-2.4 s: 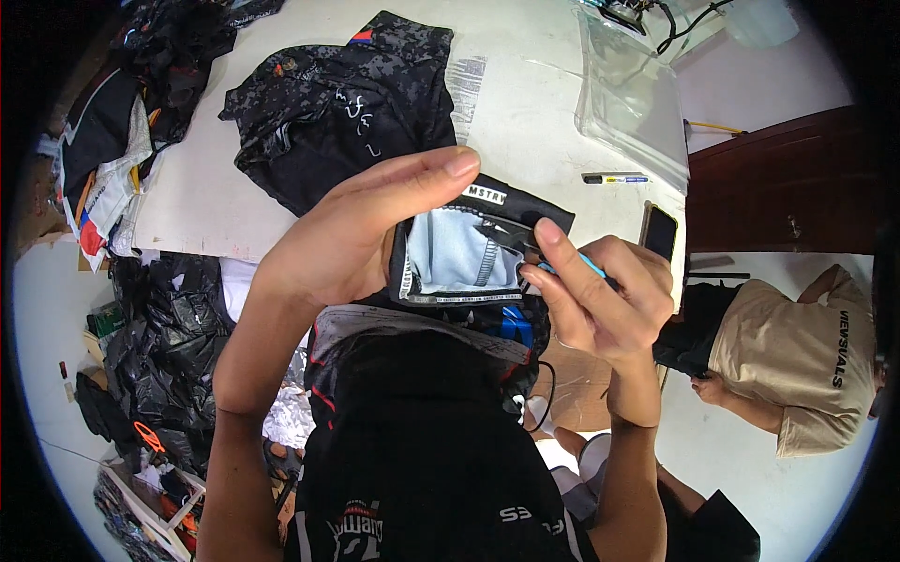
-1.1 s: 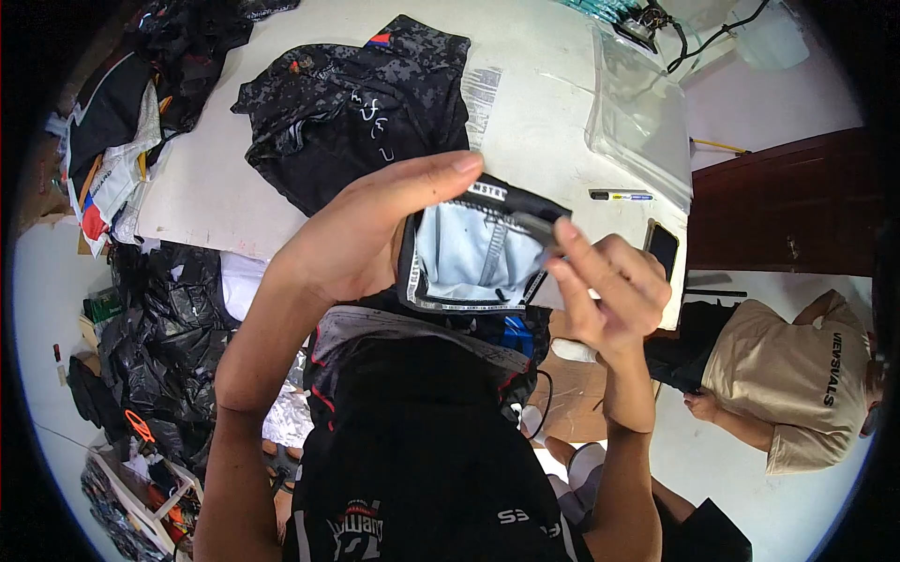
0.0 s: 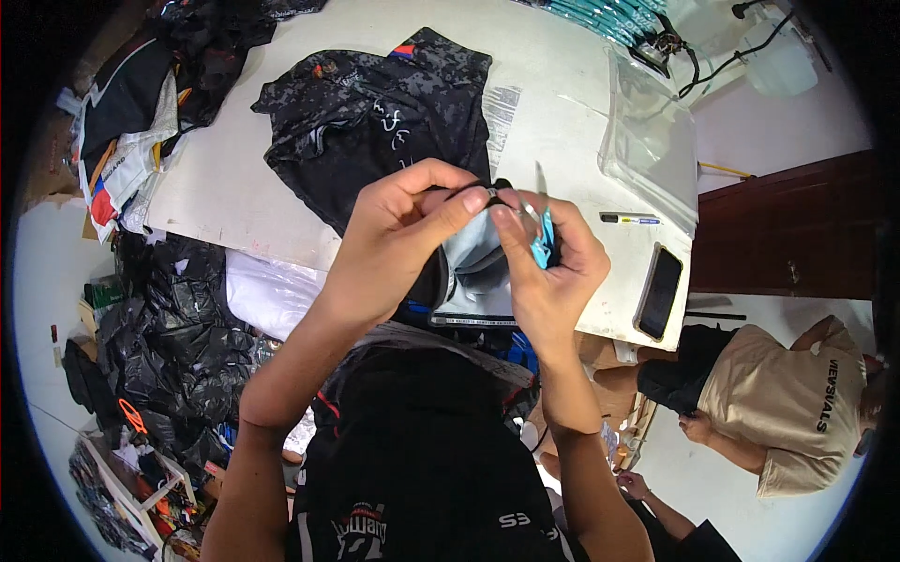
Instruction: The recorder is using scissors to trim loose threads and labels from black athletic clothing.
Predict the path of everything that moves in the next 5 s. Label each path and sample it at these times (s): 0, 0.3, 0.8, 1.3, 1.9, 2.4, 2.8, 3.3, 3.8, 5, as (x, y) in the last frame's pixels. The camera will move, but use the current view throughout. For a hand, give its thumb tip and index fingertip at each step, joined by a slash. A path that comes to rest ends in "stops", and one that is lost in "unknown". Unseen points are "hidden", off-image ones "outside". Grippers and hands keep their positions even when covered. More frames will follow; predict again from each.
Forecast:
black camo-print jersey: (401, 155) (398, 157) (396, 145) (379, 136) (384, 144) (388, 135) (393, 129) (398, 133) (386, 118) (421, 128)
blue-handled thread snips: (543, 229) (577, 224) (580, 250) (578, 269) (545, 264) (558, 270) (568, 273) (660, 200) (552, 248) (608, 225)
left hand: (473, 195)/(480, 190) (481, 209)/(481, 203) (458, 199)/(460, 193) (446, 188)/(453, 175) (469, 206)/(474, 195) (477, 217)/(479, 207) (489, 222)/(494, 213) (482, 181)/(486, 180) (460, 176)/(463, 165) (480, 194)/(484, 176)
right hand: (490, 219)/(509, 194) (518, 216)/(518, 203) (518, 248)/(520, 242) (526, 300)/(554, 215) (526, 278)/(556, 225) (524, 283)/(546, 245) (533, 283)/(552, 253) (636, 203)/(651, 177) (520, 261)/(560, 200) (547, 239)/(585, 185)

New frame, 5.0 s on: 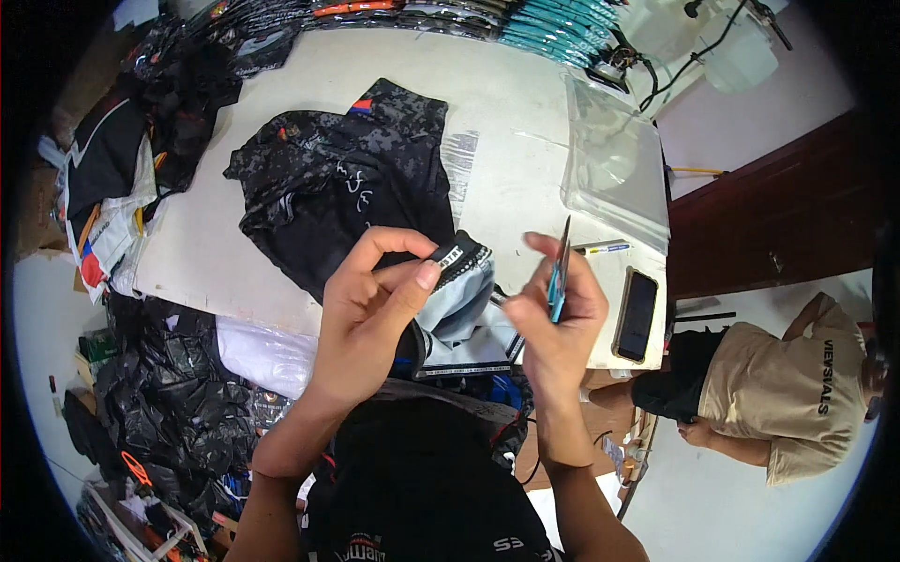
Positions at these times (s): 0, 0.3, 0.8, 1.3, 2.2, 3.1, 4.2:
black camo-print jersey: (368, 211) (369, 215) (362, 212) (346, 202) (358, 208) (364, 221) (353, 234)
blue-handled thread snips: (558, 278) (519, 265) (515, 294) (454, 233) (507, 258) (532, 246) (534, 273)
left hand: (429, 269)/(433, 249) (434, 265)/(446, 261) (414, 257)/(432, 218) (353, 257)/(381, 231) (372, 257)/(384, 268) (287, 253)/(285, 246) (431, 292)/(425, 292)
right hand: (499, 300)/(534, 241) (477, 254)/(484, 245) (455, 294)/(467, 267) (434, 248)/(415, 230) (465, 288)/(457, 257) (492, 271)/(493, 242) (486, 297)/(484, 273)

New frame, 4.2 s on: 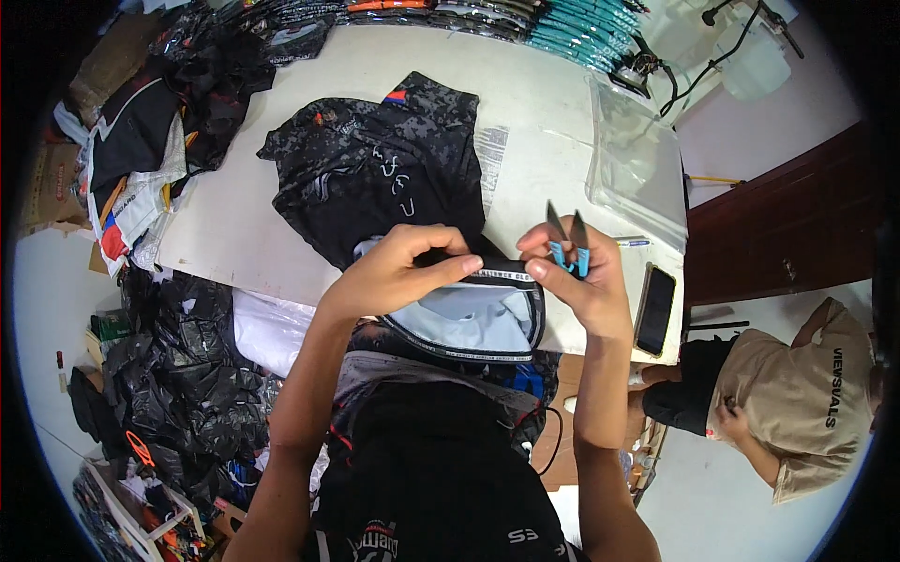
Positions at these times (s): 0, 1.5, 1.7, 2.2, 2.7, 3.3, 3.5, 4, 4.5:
blue-handled thread snips: (570, 247) (559, 298) (555, 298) (557, 290) (564, 291) (572, 287) (574, 288) (567, 286) (567, 284)
left hand: (470, 265)/(462, 267) (454, 234)/(493, 252) (441, 238)/(464, 263) (439, 217)/(485, 234) (444, 221)/(475, 253) (452, 213)/(491, 242) (448, 208)/(503, 236) (452, 213)/(508, 240) (458, 214)/(499, 235)
right hand: (525, 268)/(523, 246) (525, 317)/(534, 280) (527, 317)/(533, 282) (534, 309)/(555, 263) (532, 311)/(549, 274) (540, 302)/(562, 267) (542, 304)/(564, 267) (536, 306)/(552, 272) (538, 299)/(547, 272)

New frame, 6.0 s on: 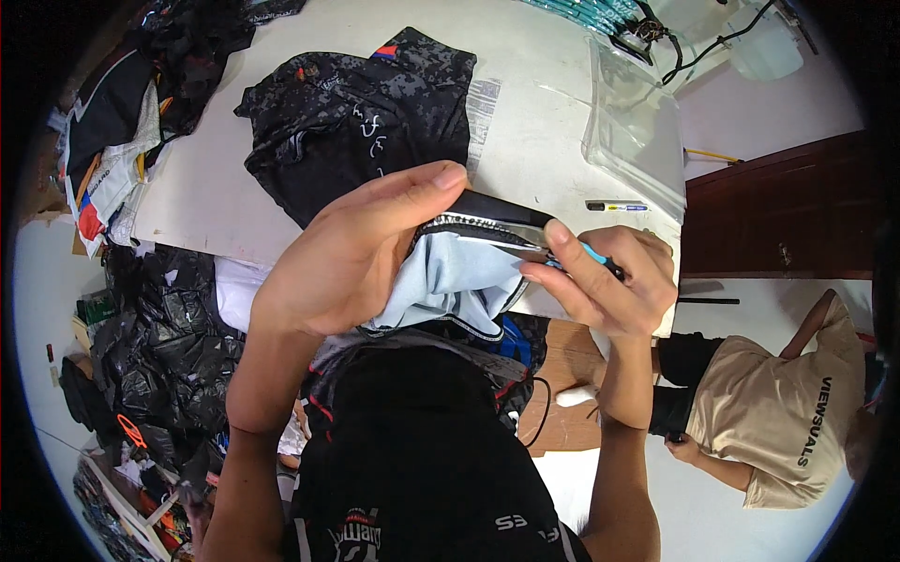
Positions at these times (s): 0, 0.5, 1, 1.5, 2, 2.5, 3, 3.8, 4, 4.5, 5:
black camo-print jersey: (380, 160) (390, 159) (393, 157) (406, 149) (414, 150) (416, 153) (413, 154) (399, 151) (393, 152) (375, 152) (377, 150)
blue-handled thread snips: (565, 253) (566, 248) (556, 247) (562, 237) (577, 248) (573, 241) (565, 244) (532, 245) (519, 233) (509, 240) (623, 227)
left hand: (449, 170)/(483, 188) (463, 171)/(507, 192) (462, 165)/(500, 187) (485, 159)/(515, 180) (499, 160)/(524, 178) (506, 166)/(533, 187) (513, 167)/(536, 188) (454, 155)/(496, 172) (441, 159)/(480, 176) (431, 161)/(471, 172) (419, 152)/(447, 158)
right hand: (528, 268)/(545, 229) (525, 273)/(548, 226) (523, 265)/(539, 228) (528, 260)/(550, 211) (541, 275)/(568, 218) (536, 270)/(563, 220) (535, 259)/(552, 231) (492, 243)/(521, 212) (501, 228)/(507, 208) (472, 231)/(488, 219) (616, 200)/(606, 216)

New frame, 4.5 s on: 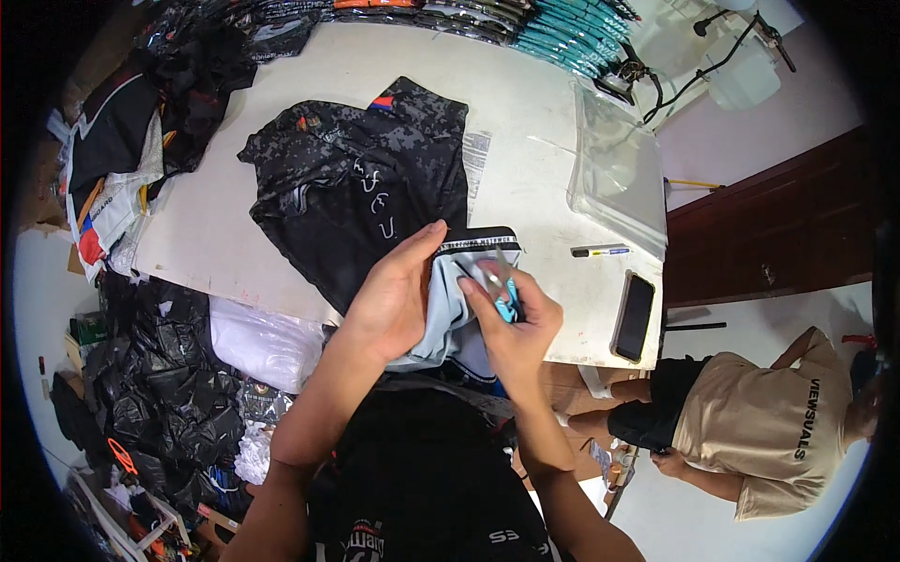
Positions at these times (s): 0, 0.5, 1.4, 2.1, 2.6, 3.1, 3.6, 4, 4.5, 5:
black camo-print jersey: (384, 214) (386, 213) (400, 239) (392, 234) (389, 234) (391, 224) (381, 219) (386, 214) (389, 212) (375, 213)
blue-handled thread snips: (503, 295) (607, 277) (660, 298) (584, 380) (556, 380) (537, 318) (511, 353) (531, 335) (580, 307) (559, 316)
left hand: (435, 224)/(471, 234) (424, 216)/(449, 222) (460, 348)/(462, 332) (380, 278)/(373, 261) (420, 302)/(399, 277) (462, 309)/(446, 278) (484, 301)/(463, 273) (492, 291)/(471, 269) (494, 283)/(467, 257) (493, 287)/(462, 257)
right hand: (470, 287)/(485, 276) (600, 253)/(591, 268) (596, 274)/(629, 308) (519, 396)/(580, 386) (494, 392)/(523, 368) (484, 314)/(495, 273) (508, 317)/(516, 287) (512, 296)/(529, 276) (543, 298)/(567, 271) (528, 311)/(552, 252)

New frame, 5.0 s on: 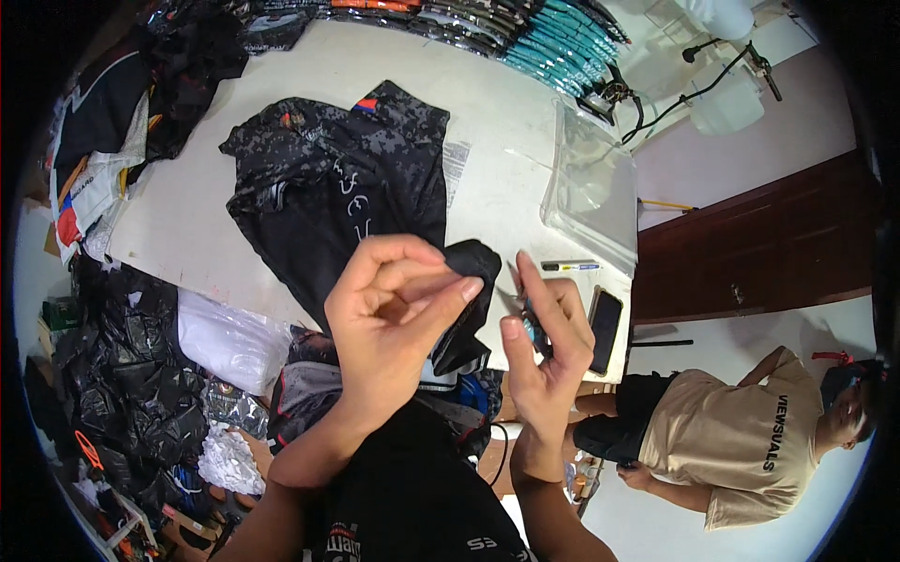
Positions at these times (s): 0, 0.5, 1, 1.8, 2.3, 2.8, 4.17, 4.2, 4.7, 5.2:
black camo-print jersey: (352, 211) (350, 210) (362, 208) (414, 207) outside (374, 125) (422, 187) (423, 185) (423, 185) (430, 184)
blue-handled thread snips: (529, 320) (521, 309) (529, 298) (660, 117) (708, 16) (619, 176) (456, 251) (460, 250) (483, 310) (448, 324)
left hand: (465, 290)/(435, 259) (466, 299)/(439, 274) (470, 292)/(442, 259) (390, 276)/(383, 241) unknown
right hand: (498, 315)/(524, 258) (496, 317)/(522, 277) (488, 310)/(531, 257) (635, 114)/(628, 102) (692, 1)/(695, 5) (601, 171)/(602, 164) (417, 254)/(419, 246) (424, 248)/(426, 240) (435, 315)/(448, 292) (436, 310)/(439, 294)

